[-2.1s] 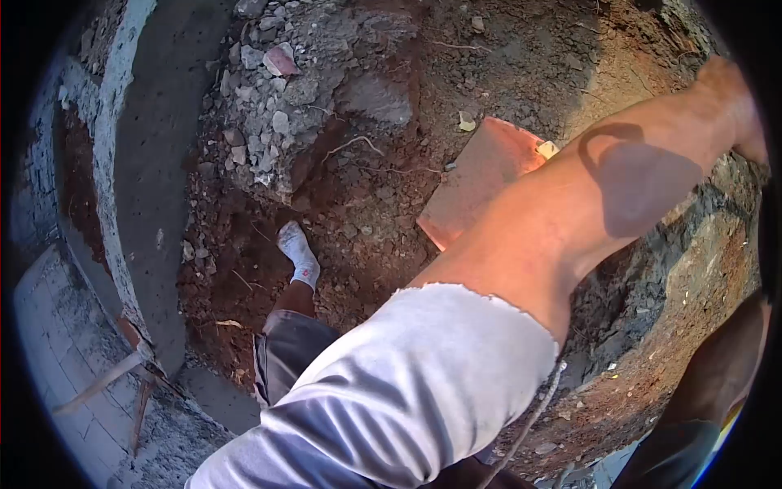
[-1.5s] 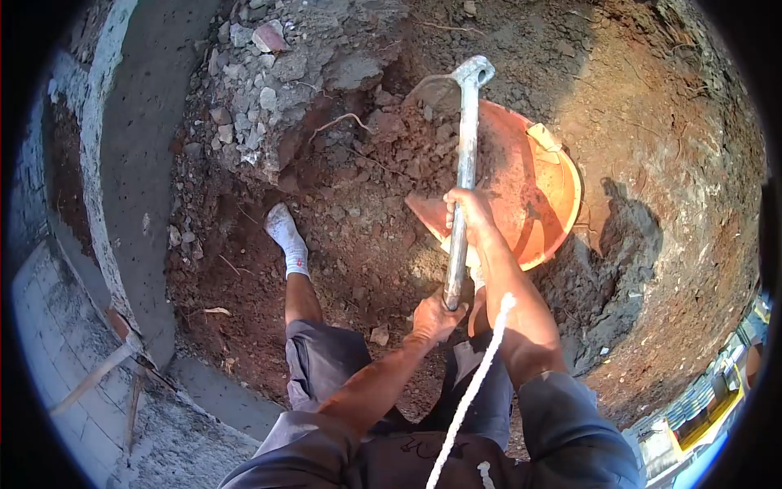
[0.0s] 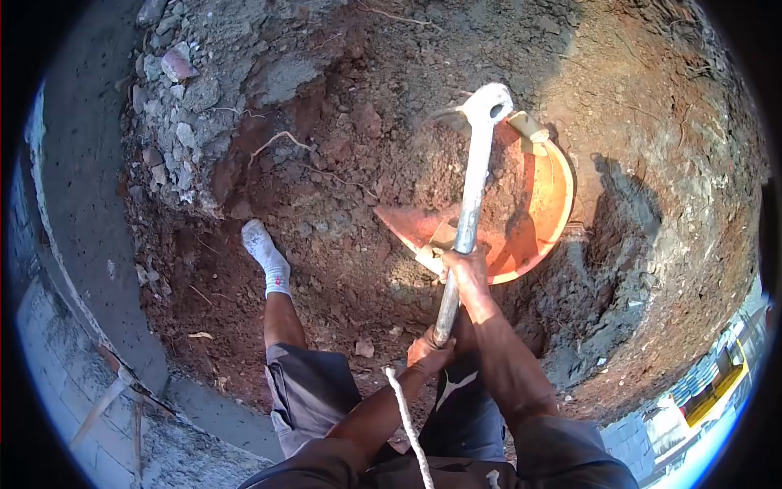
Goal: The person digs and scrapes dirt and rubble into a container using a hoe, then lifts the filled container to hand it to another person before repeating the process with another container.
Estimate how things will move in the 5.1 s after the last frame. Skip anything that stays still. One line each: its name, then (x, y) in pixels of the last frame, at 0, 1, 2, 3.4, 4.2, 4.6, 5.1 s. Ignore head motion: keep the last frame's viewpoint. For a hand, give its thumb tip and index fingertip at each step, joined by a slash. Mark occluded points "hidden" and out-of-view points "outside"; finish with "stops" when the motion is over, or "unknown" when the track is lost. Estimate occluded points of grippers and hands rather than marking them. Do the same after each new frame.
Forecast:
metal-handled hoe: (472, 202) (385, 78) (366, 136) (377, 111) (423, 157) (563, 206) (455, 66)
left hand: (457, 339)/(445, 328) (374, 171)/(361, 181) (354, 271)/(353, 266) (377, 204)/(375, 216) (419, 304)/(404, 302) (477, 359)/(469, 344) (393, 200)/(393, 184)
right hand: (446, 249)/(448, 245) (381, 74)/(383, 77) (360, 126)/(363, 132) (375, 98)/(376, 101) (404, 176)/(407, 180) (508, 287)/(515, 275) (400, 68)/(403, 72)

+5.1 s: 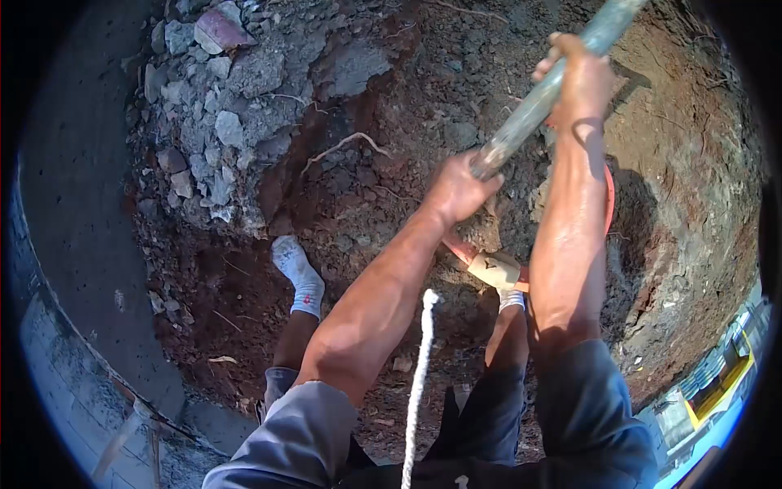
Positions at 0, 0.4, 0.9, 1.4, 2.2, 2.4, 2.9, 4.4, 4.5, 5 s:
metal-handled hoe: (556, 81) (480, 132) (437, 163) (534, 266) (475, 144) (438, 173) (413, 174) (679, 106) (591, 72) (415, 227)
left hand: (491, 220)/(487, 201) (508, 251)/(480, 247) (441, 290)/(432, 299) (495, 389)/(483, 378) (451, 258)/(438, 249) (435, 306)/(413, 304) (420, 309)/(412, 312) (611, 187)/(593, 170) (549, 160)/(526, 147) (420, 366)/(394, 367)
right hand: (487, 72)/(487, 76) (448, 108)/(450, 111) (424, 155)/(426, 160) (513, 315)/(517, 302) (483, 117)/(484, 117) (423, 167)/(424, 172) (407, 175)/(407, 178) (693, 52)/(688, 52) (614, 15)/(611, 17) (402, 215)/(402, 220)

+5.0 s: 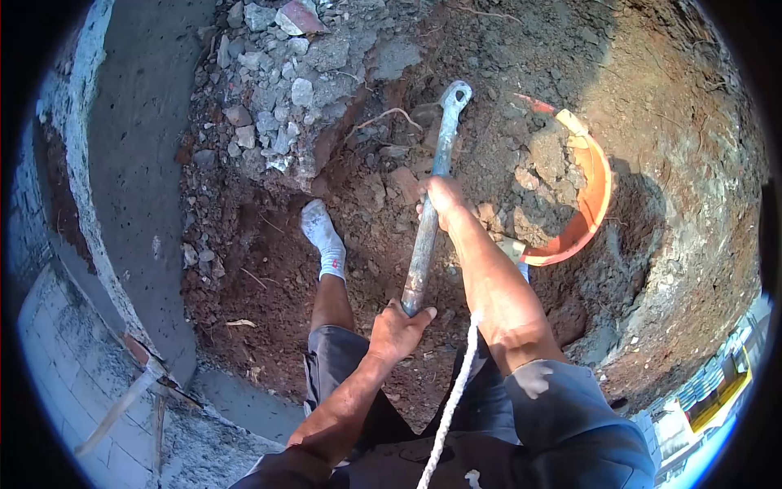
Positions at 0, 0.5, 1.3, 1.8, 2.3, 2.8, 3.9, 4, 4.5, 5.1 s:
metal-handled hoe: (436, 189) (525, 239) (507, 94) (443, 135) (477, 181) (557, 247) (513, 26) (502, 31) (443, 12) (443, 12)
orange scoop basket with padded handles: (540, 183) (540, 183) (540, 183) (540, 183) (540, 183) (540, 183) (540, 183) (540, 183) (527, 189) (524, 201)
left hand: (436, 308)/(412, 312) (489, 372)/(474, 353) (478, 158)/(467, 163) (427, 240)/(411, 253) (493, 296)/(463, 298) (466, 340)/(452, 322) (572, 28)/(550, 32) (562, 12)/(536, 22) (475, 231)/(473, 247) (494, 229)/(496, 234)
right hand: (425, 182)/(424, 186) (505, 268)/(508, 267) (503, 73)/(503, 77) (433, 127)/(435, 131) (471, 169)/(469, 172) (530, 263)/(530, 259) (579, 229)/(573, 228) (594, 231)/(590, 229) (577, 125)/(580, 109) (578, 150)/(575, 146)

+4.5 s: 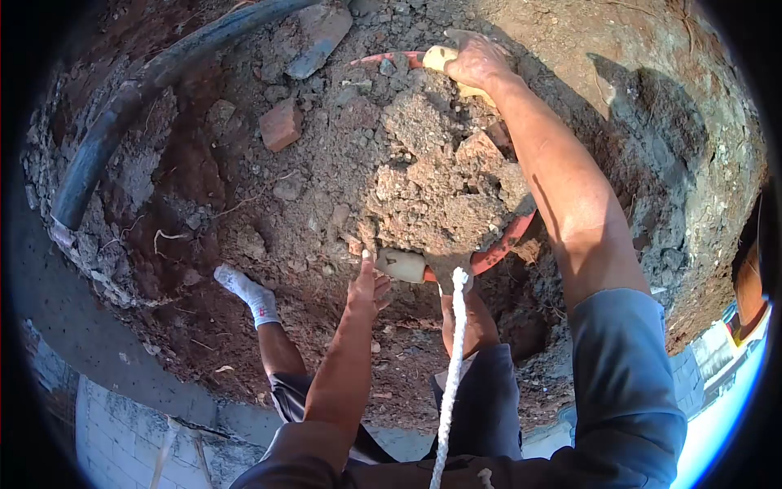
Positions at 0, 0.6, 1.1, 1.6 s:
orange scoop basket with padded handles: (440, 165) (439, 181) (409, 209) (627, 346)
left hand: (364, 254)/(376, 266) (384, 247)/(394, 248) (323, 339)/(317, 329) (668, 433)/(665, 417)
right hand: (455, 64)/(457, 34) (450, 112)/(452, 102) (596, 320)/(601, 304) (633, 445)/(643, 434)

